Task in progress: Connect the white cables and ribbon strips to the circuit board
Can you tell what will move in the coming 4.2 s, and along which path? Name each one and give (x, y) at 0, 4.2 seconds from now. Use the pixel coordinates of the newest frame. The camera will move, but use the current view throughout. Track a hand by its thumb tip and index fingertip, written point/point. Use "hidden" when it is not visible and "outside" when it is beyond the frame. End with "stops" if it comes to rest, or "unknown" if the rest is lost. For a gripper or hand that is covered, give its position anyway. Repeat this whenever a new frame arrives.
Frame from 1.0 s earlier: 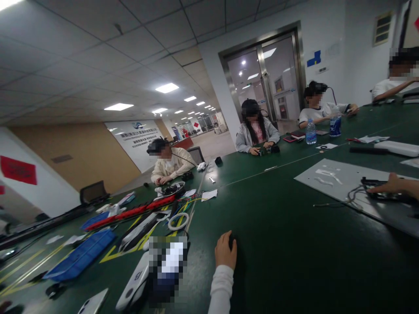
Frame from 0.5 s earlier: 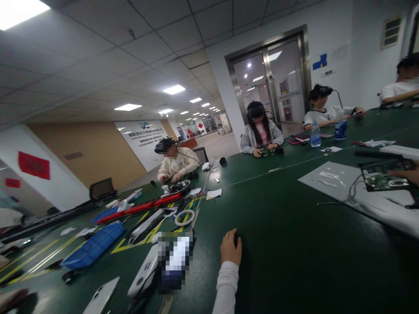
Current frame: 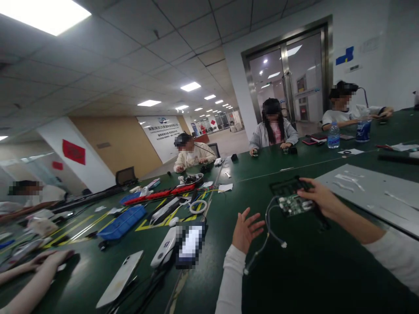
green circuit board on black bracket with cables: (295, 202) (273, 224)
large grey metal panel: (373, 197) (312, 241)
left hand: (241, 214)/(250, 209) (272, 244)/(259, 206)
right hand: (295, 198)/(296, 184) (319, 215)/(318, 205)

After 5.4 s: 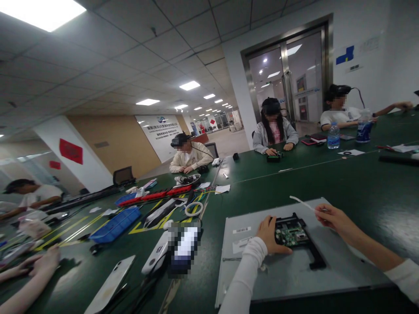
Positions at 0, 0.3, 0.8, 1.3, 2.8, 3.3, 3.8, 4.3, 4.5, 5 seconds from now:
long white ribbon strip: (304, 203) (308, 217) (309, 248) (314, 251) (308, 259) stops
white ribbon strip: (263, 267) (263, 267) (263, 267) (263, 267) (252, 270) (265, 234) (263, 239) (258, 240) (259, 242) (261, 244)
left hand: (292, 256)/(275, 216) (292, 267)/(286, 242) (300, 251)/(304, 256) (303, 255)/(294, 247) (252, 273)/(258, 273) (261, 231)/(261, 228) (261, 234)/(263, 233) (255, 236)/(249, 227) (243, 238)/(245, 233) (252, 249)/(253, 244)
right hand: (317, 213)/(317, 215) (318, 221)/(318, 224) (323, 244)/(322, 248) (328, 250)/(321, 241) (265, 281)/(253, 261) (273, 231)/(273, 231) (270, 239)/(269, 237) (275, 249)/(272, 251) (277, 255)/(277, 256) (277, 247)/(274, 252)

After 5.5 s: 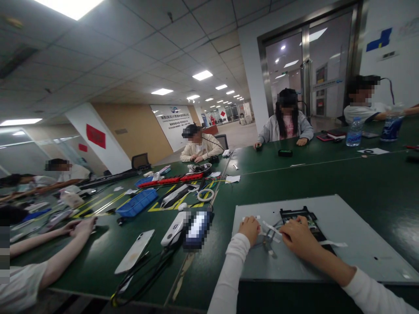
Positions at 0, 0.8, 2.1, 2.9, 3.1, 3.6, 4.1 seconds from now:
left hand: (259, 231)/(259, 230) (248, 228)/(255, 224) (275, 215)/(275, 210) (262, 214)/(263, 209) (243, 224)/(240, 214) unknown
right hand: (285, 233)/(282, 237) (284, 233)/(280, 235) (286, 205)/(282, 205) (291, 194)/(290, 193) (318, 205)/(314, 197) (337, 228)/(326, 211) (334, 237)/(321, 220)

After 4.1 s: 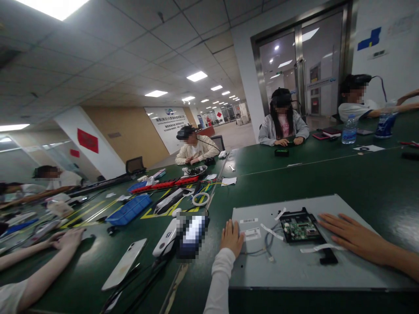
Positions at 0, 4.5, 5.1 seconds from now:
green circuit board on black bracket with cables: (301, 228) (306, 199) (290, 236)
white ribbon strip: (272, 232) (276, 194) (262, 234)
left hand: (241, 234)/(236, 223) (261, 224)/(260, 215) (260, 227)/(259, 227)
right hand: (335, 241)/(320, 223) (326, 198)/(323, 196) (299, 229)/(302, 214)

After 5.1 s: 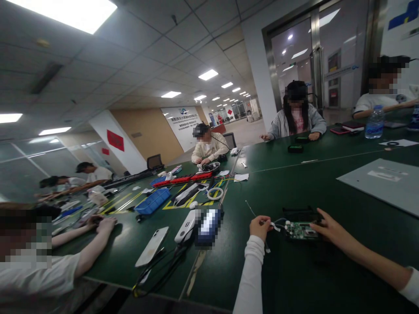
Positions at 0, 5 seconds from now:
large grey metal panel: (386, 186) (334, 237)
left hand: (272, 219)/(271, 220) (290, 244)/(286, 231)
right hand: (312, 223)/(316, 209) (354, 225)/(345, 210)

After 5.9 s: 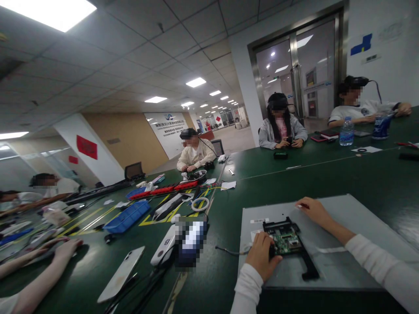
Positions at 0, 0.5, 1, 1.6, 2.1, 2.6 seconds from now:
green circuit board on black bracket with cables: (285, 241) (286, 239) (291, 234) (295, 226) (298, 226) (299, 223)
long white ribbon strip: (331, 249) (331, 249) (337, 251) (331, 249) (331, 220) (332, 198)
left hand: (280, 262)/(276, 246) (281, 260)/(276, 244) (285, 252)/(281, 237) (290, 242)/(285, 229) (296, 240)/(290, 227) (299, 238)/(292, 226)
right hand: (299, 206)/(296, 207) (303, 211)/(302, 219) (324, 241)/(328, 256) (334, 256)/(330, 259) (329, 227)/(326, 235) (333, 198)/(322, 199)

